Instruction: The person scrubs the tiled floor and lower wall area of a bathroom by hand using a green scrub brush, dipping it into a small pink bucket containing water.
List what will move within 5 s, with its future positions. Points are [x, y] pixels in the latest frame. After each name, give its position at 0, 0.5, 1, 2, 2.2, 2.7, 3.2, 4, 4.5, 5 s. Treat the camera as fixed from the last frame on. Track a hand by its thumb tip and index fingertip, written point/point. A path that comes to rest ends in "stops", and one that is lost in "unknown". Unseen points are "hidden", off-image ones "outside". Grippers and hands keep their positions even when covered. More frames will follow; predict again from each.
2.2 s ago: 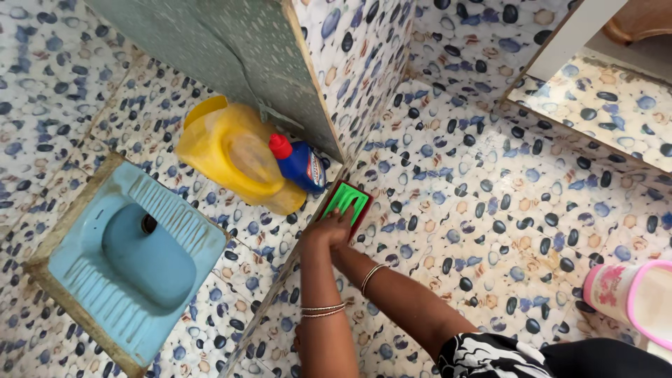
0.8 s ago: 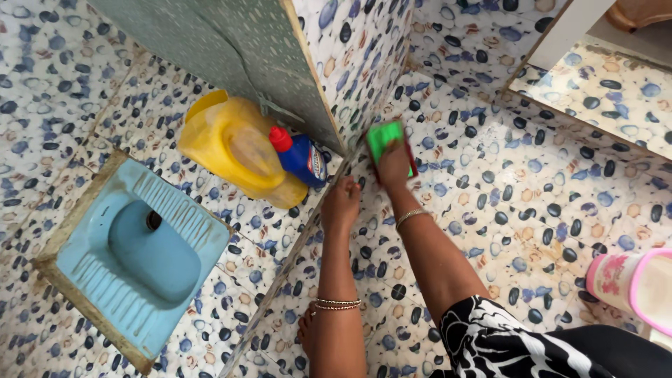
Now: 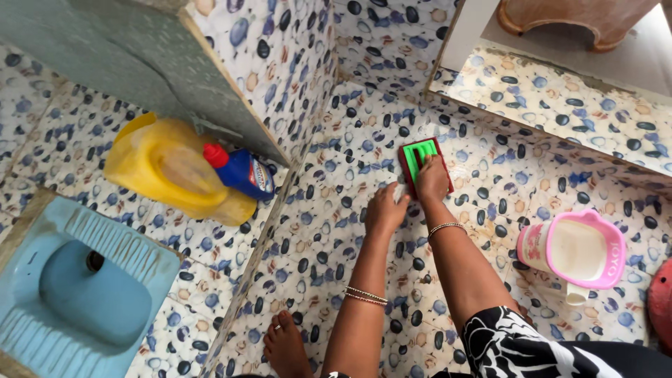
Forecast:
green scrub brush: [425, 167] [346, 201] [437, 219] [569, 266] [567, 245] [527, 199] [552, 188] [554, 155] [470, 108] [550, 152]
pink-rimmed plastic mug: [575, 249] [575, 249] [575, 249] [481, 163] [424, 159] [416, 162] [412, 164] [419, 165] [420, 165] [415, 167]
left hand: [407, 197]/[394, 183] [393, 185]/[375, 165] [513, 224]/[503, 199] [463, 185]/[466, 186] [417, 178]/[419, 171] [471, 167]/[444, 162] [457, 166]/[435, 163] [465, 163]/[443, 159] [466, 163]/[445, 159] [459, 166]/[435, 157]
right hand: [424, 159]/[425, 161] [354, 214]/[354, 205] [438, 228]/[438, 223] [577, 256]/[581, 264] [569, 235]/[575, 240] [519, 194]/[520, 196] [550, 176]/[556, 180] [539, 166]/[536, 161] [453, 130]/[456, 129] [532, 168]/[531, 162]

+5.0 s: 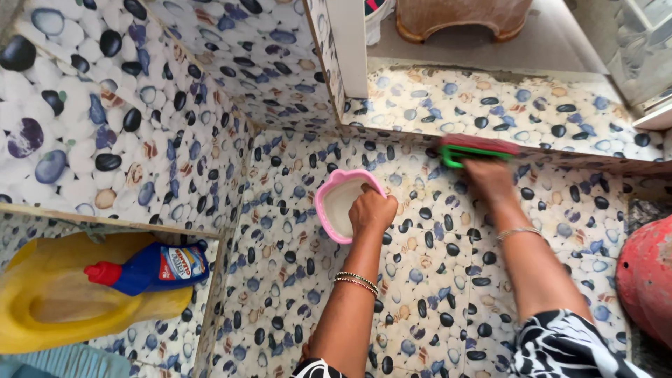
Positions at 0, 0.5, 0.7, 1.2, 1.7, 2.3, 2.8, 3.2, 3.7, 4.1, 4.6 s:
green scrub brush: [478, 151] [382, 118] [462, 115] [426, 83] [471, 75] [404, 107] [610, 172] [445, 175] [447, 185] stops
pink-rimmed plastic mug: [346, 205] [350, 199] [349, 202] [356, 197] [355, 197] [354, 194] [352, 194] [342, 196] [362, 198] stops
blue toilet cleaner bottle: [158, 268] [158, 268] [158, 268] [158, 268] [158, 268] [158, 268] [158, 268] [158, 268] [158, 268] [172, 261] [585, 43]
red bottle cap: [102, 273] [102, 273] [102, 273] [102, 273] [102, 273] [102, 273] [102, 273] [102, 273] [124, 270] [142, 268] outside
left hand: [387, 196]/[364, 189] [390, 193]/[373, 190] [389, 194]/[368, 188] [397, 194]/[376, 186] [397, 193]/[376, 190] [395, 194]/[378, 186] [394, 194]/[378, 187] [388, 200]/[370, 197] [142, 252]/[77, 272] [179, 256]/[135, 258] outside
right hand: [466, 170]/[463, 164] [378, 109]/[387, 105] [460, 96]/[466, 97] [417, 64]/[428, 67] [472, 54]/[484, 60] [394, 96]/[405, 94] [614, 143]/[625, 147] [448, 167]/[456, 154] [336, 212]/[326, 204] [386, 219]/[378, 208] [543, 173]/outside

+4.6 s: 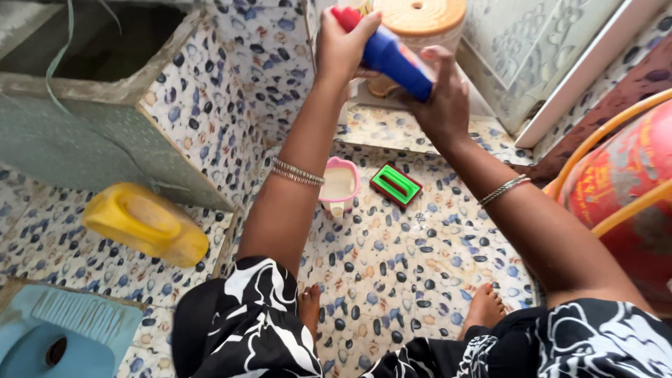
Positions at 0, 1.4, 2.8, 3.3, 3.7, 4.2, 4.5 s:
blue toilet cleaner bottle: [393, 58] [398, 118] [377, 135] [371, 127] [387, 120] [475, 124] [524, 135]
red bottle cap: [345, 18] [328, 94] hidden hidden [372, 31] [408, 32] [432, 30]
left hand: [381, 14]/[354, 16] [320, 65]/[328, 90] [294, 273]/[291, 284] [334, 71]/[329, 80] outside/[387, 2] outside/[425, 1] outside/[451, 0]
right hand: [392, 100]/[422, 58] [399, 124]/[403, 102] [379, 135]/[378, 119] [371, 125]/[376, 112] [385, 120]/[393, 106] [470, 122]/[484, 110] [520, 135]/[538, 123]

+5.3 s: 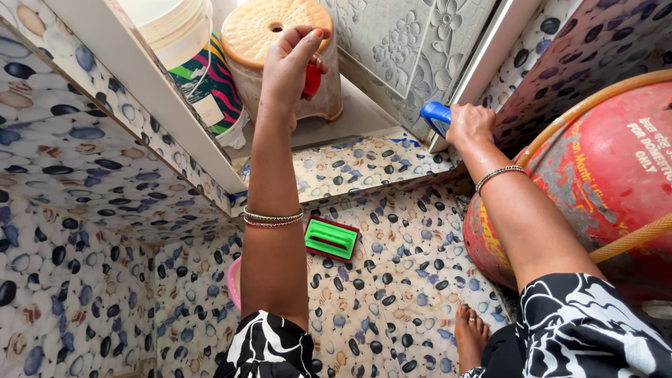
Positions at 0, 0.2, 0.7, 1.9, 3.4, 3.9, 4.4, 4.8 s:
blue toilet cleaner bottle: [441, 119] [444, 119] [458, 132] [403, 152] [333, 187] [319, 188] [299, 196] [255, 219]
red bottle cap: [312, 79] [308, 78] [299, 76] [256, 169] [271, 147] [265, 158] [247, 162] [231, 188]
left hand: [317, 33]/[326, 35] [314, 30]/[325, 33] [300, 30]/[310, 33] [260, 166]/[260, 158] [261, 129]/[270, 152] [260, 148]/[269, 151] [238, 159]/[243, 157] [241, 191]/[227, 189]
right hand: [454, 132]/[458, 119] [459, 131]/[460, 119] [468, 148]/[476, 133] [399, 159]/[410, 136] [340, 199]/[340, 162] [329, 205]/[330, 167] [308, 208]/[304, 171] [288, 230]/[286, 201]

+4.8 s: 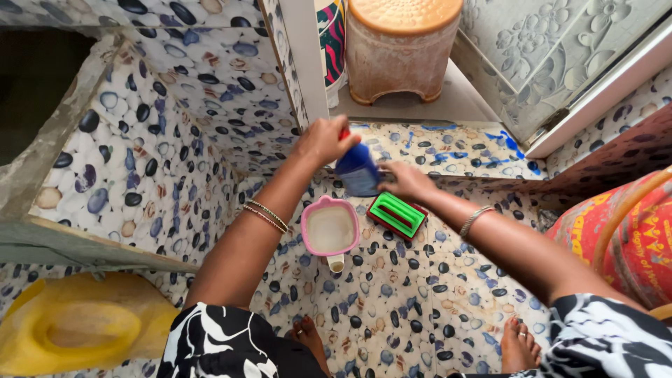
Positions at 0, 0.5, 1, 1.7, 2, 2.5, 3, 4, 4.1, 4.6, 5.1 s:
green scrub brush: [397, 215] [375, 185] [337, 168] [353, 168] [332, 172] [337, 174] [354, 178] [334, 145] [339, 135] [337, 145] [343, 175]
blue toilet cleaner bottle: [357, 168] [292, 191] stops
red bottle cap: [344, 133] [289, 166] [283, 177] stops
left hand: [358, 137]/[343, 132] [288, 174]/[287, 163] [331, 210]/[332, 211] [323, 216]/[325, 214] [312, 222]/[314, 220] [312, 222]/[314, 220] [316, 224]/[316, 222] [314, 222]/[315, 220] [314, 221]/[315, 221] [320, 218]/[316, 214] [358, 250]/[354, 246]
right hand: [376, 190]/[380, 163] [375, 189]/[381, 179] [324, 162]/[330, 162] [345, 158]/[353, 158] [324, 162]/[332, 161] [329, 164]/[336, 163] [343, 169]/[352, 167] [329, 160]/[322, 153] [326, 154]/[323, 148] [327, 165]/[325, 157] [341, 155]/[344, 162]

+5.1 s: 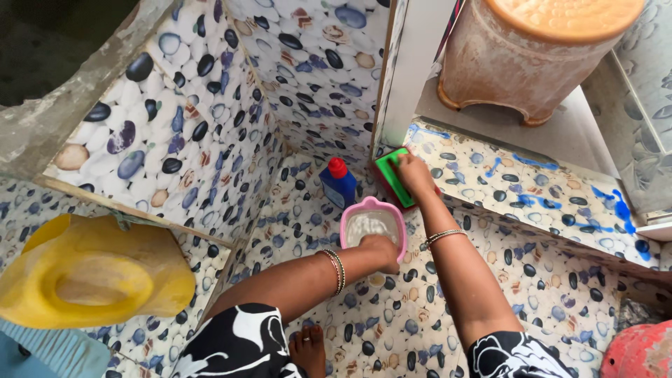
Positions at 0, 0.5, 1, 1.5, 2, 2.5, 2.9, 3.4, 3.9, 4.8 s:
green scrub brush: [400, 176] [379, 156] [418, 165] [437, 146] [469, 141] [462, 134] [437, 131] [472, 162] [536, 207] [553, 235]
pink-rimmed plastic mug: [373, 230] [370, 226] [370, 223] [394, 215] [399, 211] [398, 211] [402, 213] [397, 212] [400, 213] [401, 219]
left hand: [390, 267]/[386, 259] [398, 259]/[392, 255] [391, 253]/[386, 248] [429, 236]/[417, 232] [434, 225]/[425, 226] [436, 224]/[426, 225] [437, 228]/[431, 229] [433, 226]/[421, 226] [432, 227]/[420, 227] [535, 247]/[527, 229]
right hand: [406, 153]/[406, 160] [404, 145]/[395, 151] [430, 138]/[430, 146] [433, 130]/[438, 126] [469, 123]/[475, 121] [460, 113]/[464, 117] [439, 112]/[448, 108] [472, 144]/[483, 147] [543, 197]/[555, 196] [560, 222]/[570, 224]

